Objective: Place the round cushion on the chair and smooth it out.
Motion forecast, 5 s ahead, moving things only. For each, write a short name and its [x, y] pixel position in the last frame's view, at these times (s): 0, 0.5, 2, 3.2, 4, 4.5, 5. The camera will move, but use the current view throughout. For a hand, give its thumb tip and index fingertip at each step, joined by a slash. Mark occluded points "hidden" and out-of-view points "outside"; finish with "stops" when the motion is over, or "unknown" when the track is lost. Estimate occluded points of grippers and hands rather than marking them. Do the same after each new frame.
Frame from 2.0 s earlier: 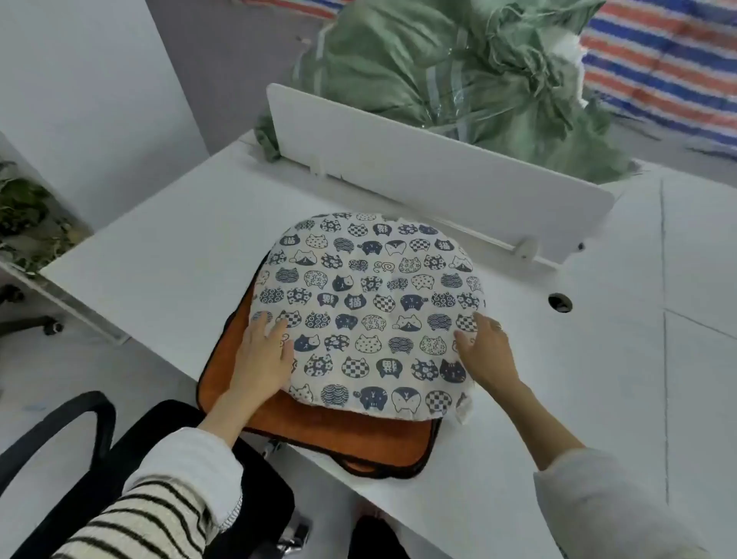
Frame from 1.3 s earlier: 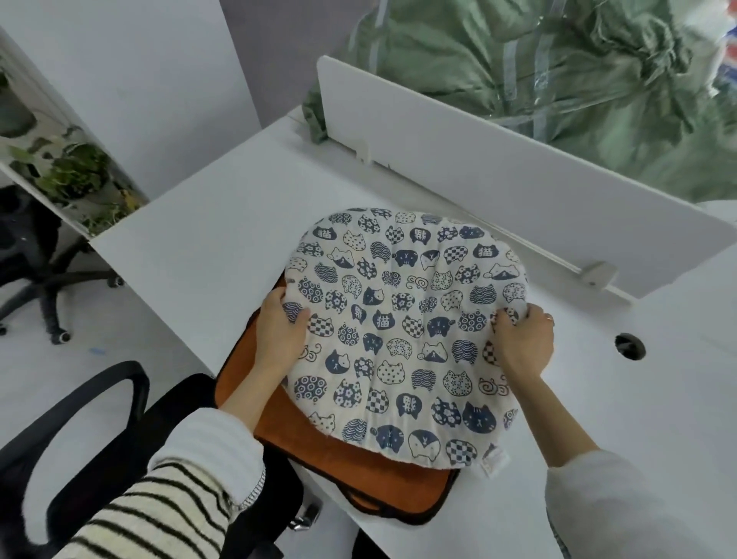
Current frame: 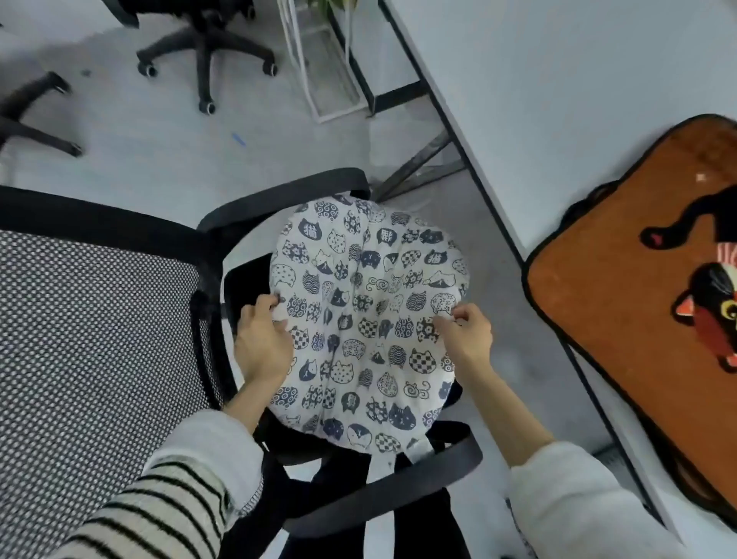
round white cat-pattern cushion: [366, 323] [346, 328] [348, 340] [339, 321] [336, 316] stops
left hand: [277, 322]/[272, 298] [288, 302]/[259, 283] [314, 259]/[300, 237] [317, 330]/[286, 314] [355, 385]/[334, 366] [372, 397]/[346, 376] [391, 412]/[356, 380]
right hand: [439, 319]/[448, 320] [427, 312]/[450, 300] [358, 273]/[360, 248] [373, 325]/[371, 298] [377, 395]/[367, 362] [387, 406]/[371, 372] [407, 401]/[379, 375]

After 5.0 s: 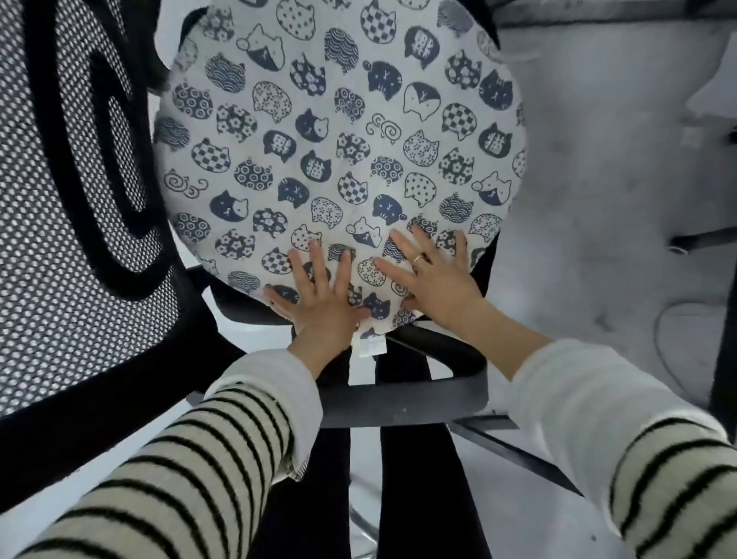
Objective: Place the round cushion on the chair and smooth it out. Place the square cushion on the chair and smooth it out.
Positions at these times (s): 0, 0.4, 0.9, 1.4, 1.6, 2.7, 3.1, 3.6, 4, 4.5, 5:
round white cat-pattern cushion: [343, 150] [340, 165] [335, 149] [335, 149] [335, 149] hidden hidden hidden hidden hidden hidden
left hand: [373, 304]/[343, 249] [340, 284]/[348, 257] outside outside outside unknown
right hand: [399, 301]/[376, 253] [417, 305]/[415, 264] outside outside outside unknown

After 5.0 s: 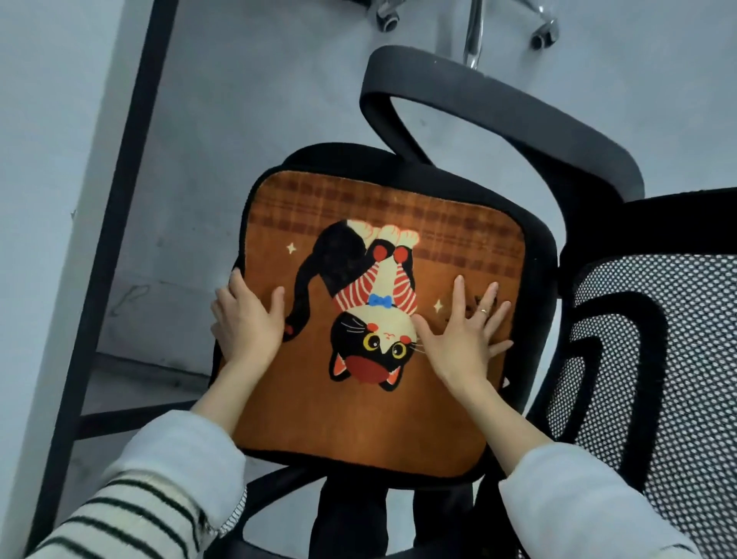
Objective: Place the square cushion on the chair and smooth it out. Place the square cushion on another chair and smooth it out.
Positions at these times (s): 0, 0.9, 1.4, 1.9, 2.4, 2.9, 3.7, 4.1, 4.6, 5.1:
square brown cat cushion: [375, 325] [385, 332] [385, 321] [385, 309] [386, 300] [385, 293] [386, 288] [382, 297] [351, 243] [351, 243]
left hand: [278, 288]/[232, 267] [353, 204]/[340, 164] [394, 247]/[396, 212] [333, 288]/[310, 252] [367, 354]/[341, 317] [359, 412]/[329, 353] [340, 482]/[370, 416] [337, 452]/[342, 414] outside outside
right hand: [416, 313]/[462, 278] [459, 246]/[492, 220] [409, 258]/[417, 226] [454, 311]/[481, 287] [388, 369]/[410, 330] [408, 429]/[425, 375] [400, 446]/[441, 417] [418, 455]/[433, 429] outside unknown

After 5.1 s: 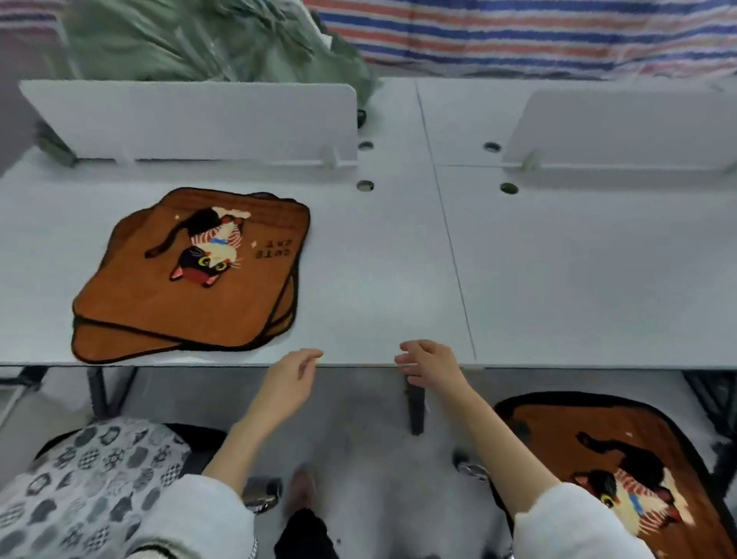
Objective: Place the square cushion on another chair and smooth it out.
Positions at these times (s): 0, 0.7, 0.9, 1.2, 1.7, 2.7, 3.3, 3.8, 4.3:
square brown cat cushion: [201, 265] [173, 244] [171, 244] [151, 231] [383, 267] hidden outside outside outside
left hand: [313, 359]/[323, 352] [192, 321]/[194, 305] [191, 327]/[192, 311] [184, 283]/[178, 266] [318, 193]/[276, 118] outside outside outside outside
right hand: [407, 344]/[397, 348] [270, 280]/[277, 292] [265, 261]/[274, 265] [250, 234]/[254, 227] [474, 173]/[456, 169] unknown

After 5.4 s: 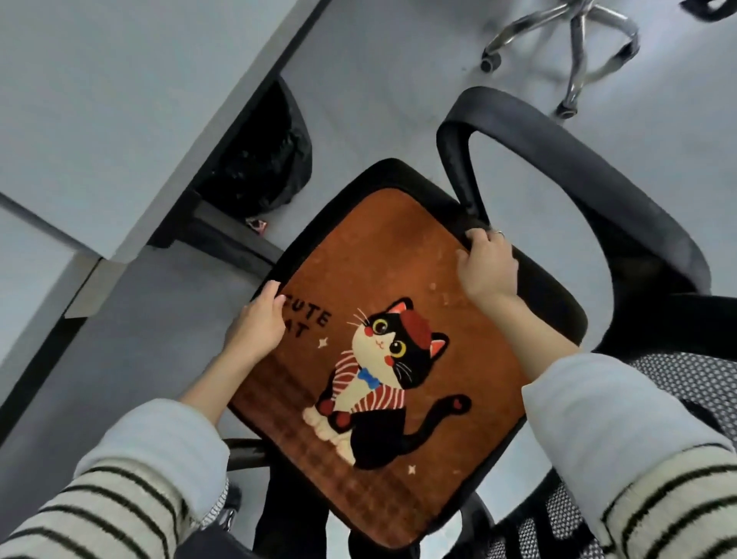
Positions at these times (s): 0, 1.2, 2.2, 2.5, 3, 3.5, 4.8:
square brown cat cushion: [386, 367] [403, 342] [408, 334] [413, 335] [413, 335] [406, 338] [408, 340]
left hand: [280, 294]/[280, 276] [423, 290]/[443, 261] [430, 202]/[416, 167] [425, 228]/[414, 186] [438, 300]/[456, 271] [362, 302]/[370, 264] [349, 402]/[319, 341]
right hand: [463, 248]/[471, 235] [453, 290]/[464, 262] [508, 319]/[546, 311] [521, 329]/[561, 328] [442, 317]/[466, 295] [470, 367]/[504, 354] [383, 418]/[447, 418]

